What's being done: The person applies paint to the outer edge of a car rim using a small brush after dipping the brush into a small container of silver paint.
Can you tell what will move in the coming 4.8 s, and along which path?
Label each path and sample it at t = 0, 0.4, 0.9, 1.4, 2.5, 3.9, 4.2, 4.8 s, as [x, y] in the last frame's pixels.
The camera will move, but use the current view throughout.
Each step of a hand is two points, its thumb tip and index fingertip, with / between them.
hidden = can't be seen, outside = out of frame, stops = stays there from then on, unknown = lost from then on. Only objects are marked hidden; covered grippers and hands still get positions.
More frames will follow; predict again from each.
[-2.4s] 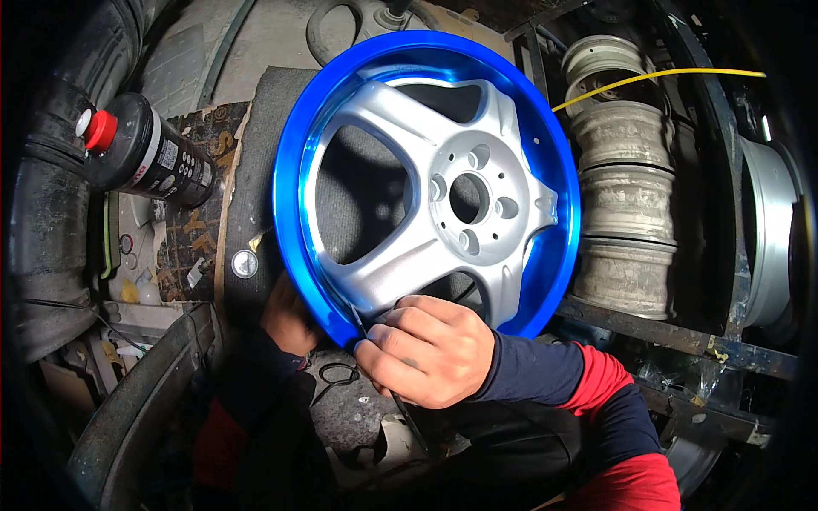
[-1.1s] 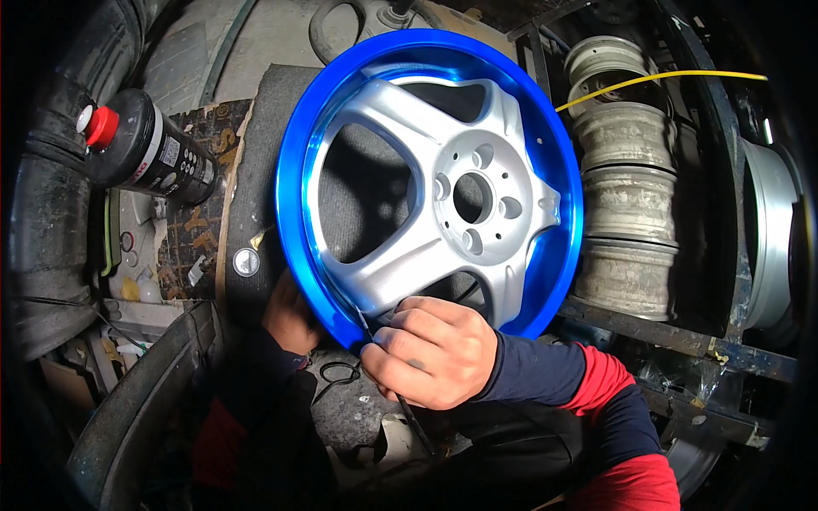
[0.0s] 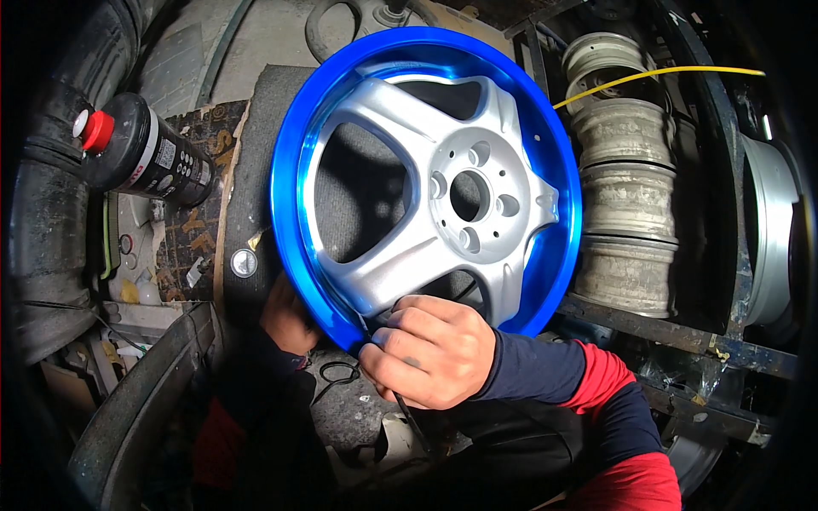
blue and silver car rim: [427, 190] [428, 191] [429, 191] [429, 191] [447, 202] [456, 204] [532, 212] [536, 215]
thin black paintbrush: [396, 393] [397, 392] [403, 393] [408, 394] [541, 212] [476, 200] [591, 217] [582, 249]
left hand: [330, 308]/[325, 274] [330, 307]/[326, 275] [329, 309]/[330, 276] [329, 310]/[328, 276] [304, 326]/[294, 292] [339, 290]/[303, 223] [371, 289]/[324, 206] [349, 259]/[314, 184]
right hand: [379, 367]/[371, 347] [381, 367]/[372, 346] [385, 365]/[377, 347] [388, 367]/[380, 349] [553, 205]/[524, 204] [461, 213]/[460, 166] [579, 230]/[577, 184] [577, 259]/[582, 229]

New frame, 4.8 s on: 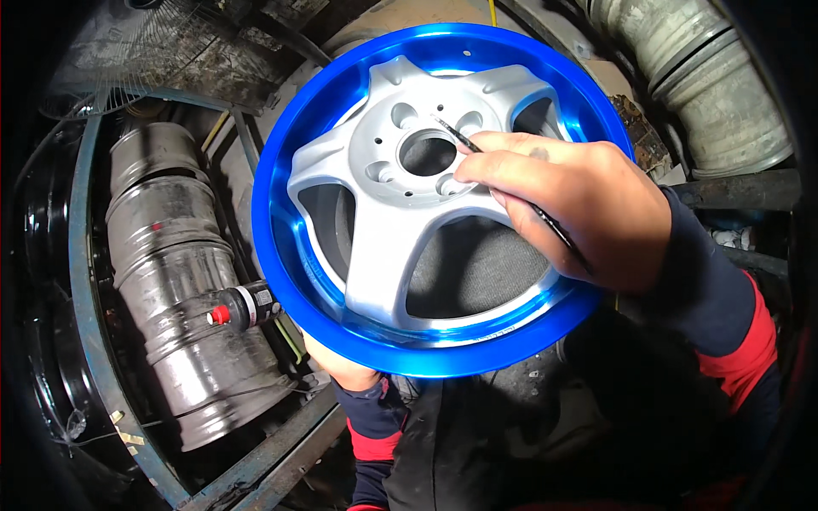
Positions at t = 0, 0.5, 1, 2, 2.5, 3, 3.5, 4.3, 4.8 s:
blue and silver car rim: [441, 195] [434, 208] [441, 218] [446, 217] [446, 225] [463, 216] stops
thin black paintbrush: [511, 189] [503, 196] [433, 168] [460, 203] [450, 223] [649, 342] hidden hidden hidden
small round container of silver paint: hidden hidden hidden [359, 316] [369, 311] [366, 354] [428, 402] [720, 463] [713, 464]
plastic bottle with orange cap: hidden hidden hidden hidden hidden [750, 374] [715, 320] [748, 395] hidden
left hand: [355, 310]/[314, 282] [363, 316]/[321, 291] [425, 330]/[357, 303] [390, 308]/[343, 306] [385, 307]/[360, 304] [367, 343]/[353, 335] [456, 413]/[429, 391] [708, 461]/[727, 422] [704, 457]/[725, 422]
right hand: [523, 200]/[477, 176] [510, 207]/[469, 180] [488, 209]/[417, 181] [477, 206]/[426, 199] [467, 224]/[416, 212] [638, 334]/[641, 303] [706, 309]/[717, 310] [752, 380]/[768, 357] [721, 466]/[749, 435]

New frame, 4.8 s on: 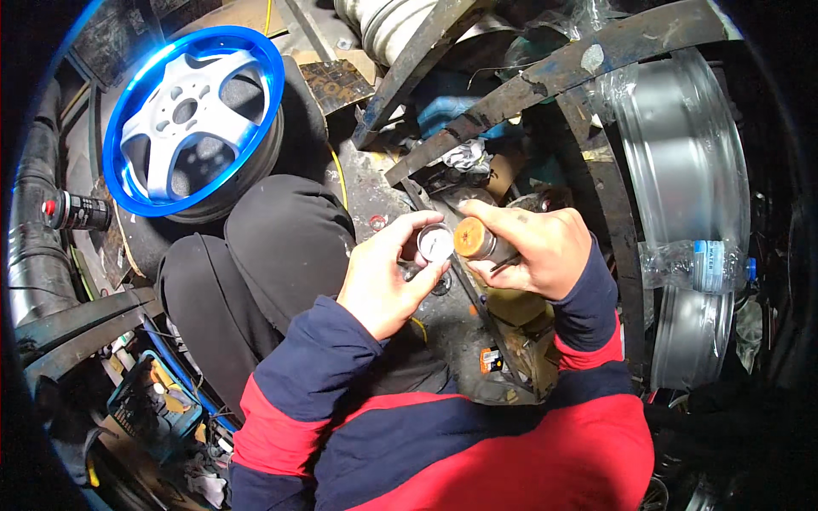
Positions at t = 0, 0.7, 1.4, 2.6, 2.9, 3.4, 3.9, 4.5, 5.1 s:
thin black paintbrush: hidden hidden hidden hidden hidden [487, 256] [504, 261] [496, 268] [504, 266]
small round container of silver paint: [435, 244] [445, 256] [456, 256] [425, 257] [422, 254] [420, 257] stops
plastic bottle with orange cap: [488, 243] [481, 255] [505, 244] [479, 203] stops
left hand: [442, 268]/[438, 219] [449, 281]/[450, 236] [454, 284]/[457, 235] [429, 278]/[425, 235] [427, 277]/[421, 232] [420, 279]/[418, 232] [416, 275]/[415, 231] [416, 278]/[418, 234] [417, 280]/[420, 235]
right hand: [480, 272]/[470, 201] [481, 289]/[470, 226] [502, 267]/[472, 227] [377, 311]/[373, 306] [380, 309]/[381, 312] [506, 234]/[484, 243] [503, 256]/[486, 261] [465, 258]/[471, 260] [464, 250]/[469, 248]

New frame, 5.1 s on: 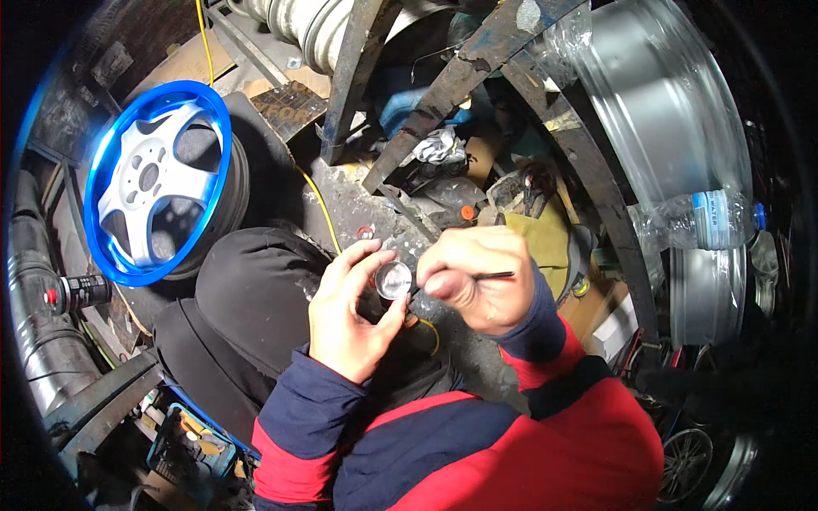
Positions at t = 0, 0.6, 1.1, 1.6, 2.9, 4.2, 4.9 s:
thin black paintbrush: [470, 277] [468, 265] [465, 285] [468, 293] [490, 286] [485, 290] [493, 275]
left hand: [396, 298]/[388, 253] [400, 301]/[391, 255] [401, 299]/[392, 254] [404, 308]/[400, 265] stops
right hand: [420, 271]/[431, 263] [421, 278]/[431, 266] [421, 293]/[428, 281] [432, 304]/[439, 287] [448, 293]/[453, 285] [457, 296]/[462, 286] [450, 299]/[454, 287]

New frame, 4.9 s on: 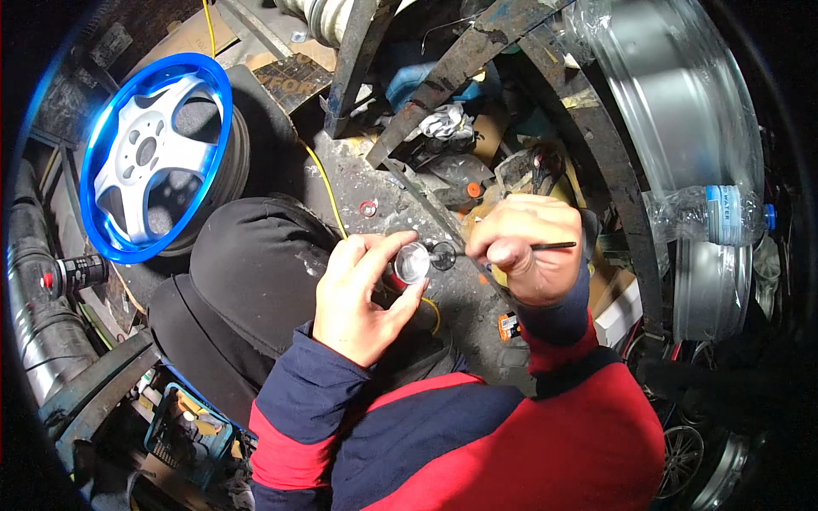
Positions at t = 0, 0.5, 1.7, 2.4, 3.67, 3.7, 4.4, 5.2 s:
thin black paintbrush: [505, 250] [491, 259] [495, 263] [497, 253] [504, 242] [499, 241] [510, 227] [493, 270]
right hand: [459, 274]/[463, 262] [457, 270]/[460, 263] [467, 253]/[470, 247] [457, 251]/[462, 247] [458, 235]/[465, 236] [455, 239]/[461, 240] [511, 194]/[489, 228] [457, 266]/[464, 257]

